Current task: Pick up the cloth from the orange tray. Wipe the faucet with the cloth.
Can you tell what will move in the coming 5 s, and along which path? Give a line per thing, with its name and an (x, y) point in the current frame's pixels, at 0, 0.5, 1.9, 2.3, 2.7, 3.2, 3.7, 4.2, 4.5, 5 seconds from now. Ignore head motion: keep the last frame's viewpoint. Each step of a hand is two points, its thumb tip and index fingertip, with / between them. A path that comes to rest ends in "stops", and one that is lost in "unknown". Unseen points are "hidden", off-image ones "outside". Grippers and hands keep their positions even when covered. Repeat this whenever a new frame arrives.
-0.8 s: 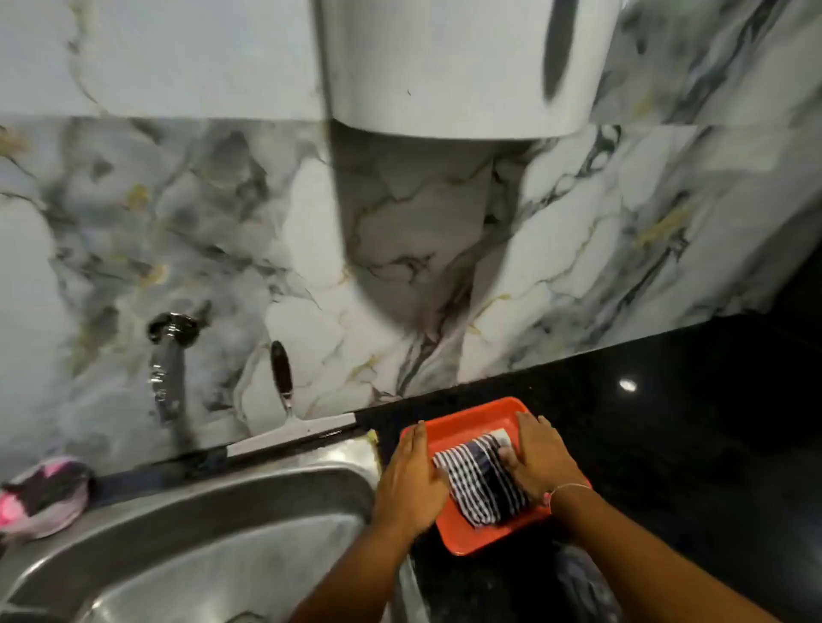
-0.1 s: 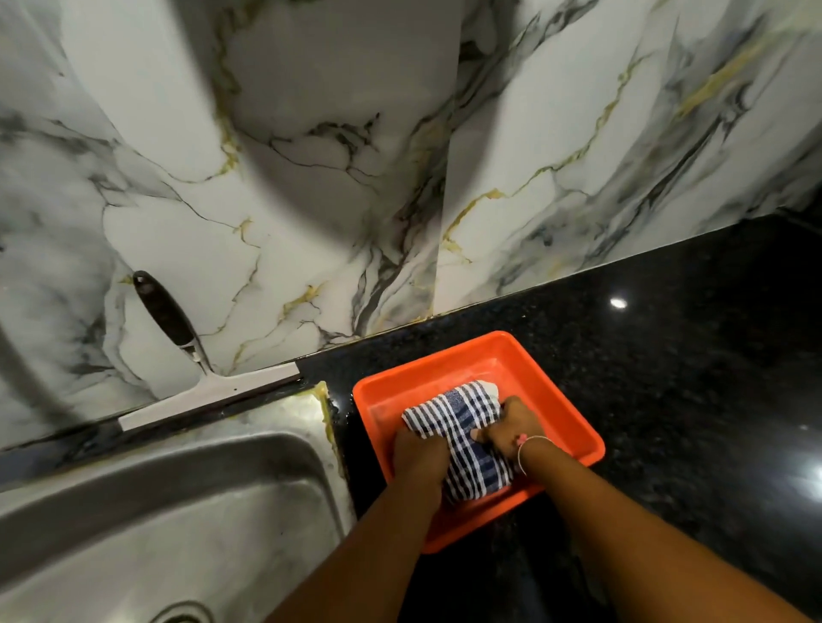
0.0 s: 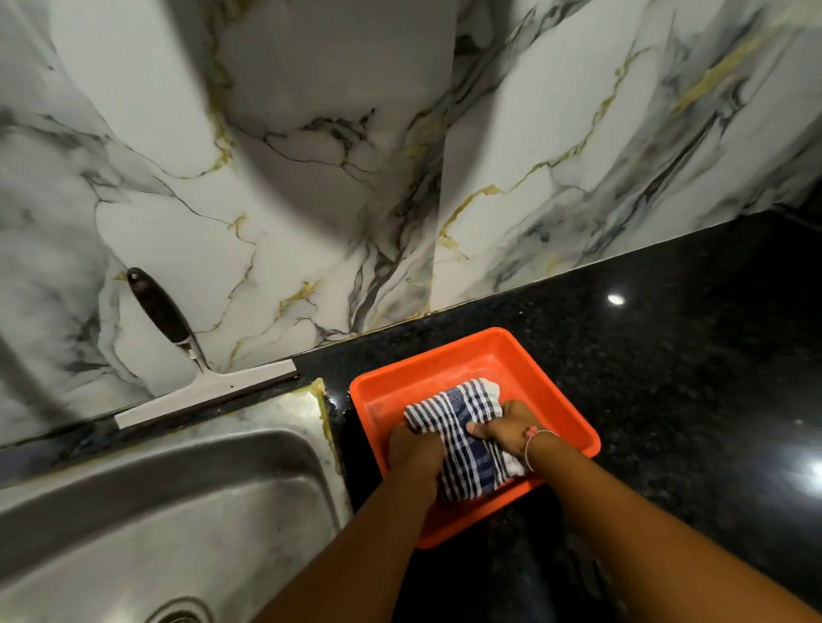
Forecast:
navy and white checked cloth: (462, 437) (423, 435) outside outside outside outside outside outside outside outside
left hand: (430, 436)/(427, 419) (367, 417)/(367, 384) outside outside outside outside outside outside outside outside
right hand: (465, 432)/(481, 422) (424, 419)/(414, 414) outside outside outside outside outside outside outside outside

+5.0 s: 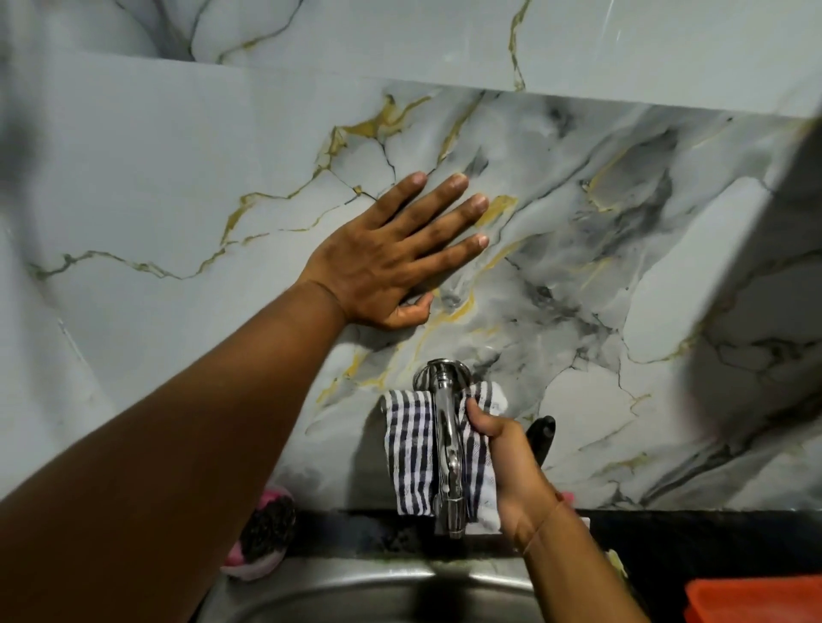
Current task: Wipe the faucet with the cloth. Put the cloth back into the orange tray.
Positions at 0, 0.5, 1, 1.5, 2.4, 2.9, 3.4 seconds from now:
navy and white checked cloth: (437, 452) (467, 416) (464, 466) (428, 453) (440, 508) (455, 543) outside
left hand: (432, 279)/(485, 216) (432, 279)/(484, 216) (432, 277)/(484, 215) (431, 279)/(485, 217) (431, 279)/(484, 216) (434, 282)/(485, 219) (596, 489)/(587, 475)
right hand: (461, 422)/(418, 433) (415, 444)/(429, 430) (403, 575)/(407, 523) (459, 404)/(417, 419) (448, 424)/(409, 440) (468, 476)/(432, 524) (765, 609)/(691, 604)

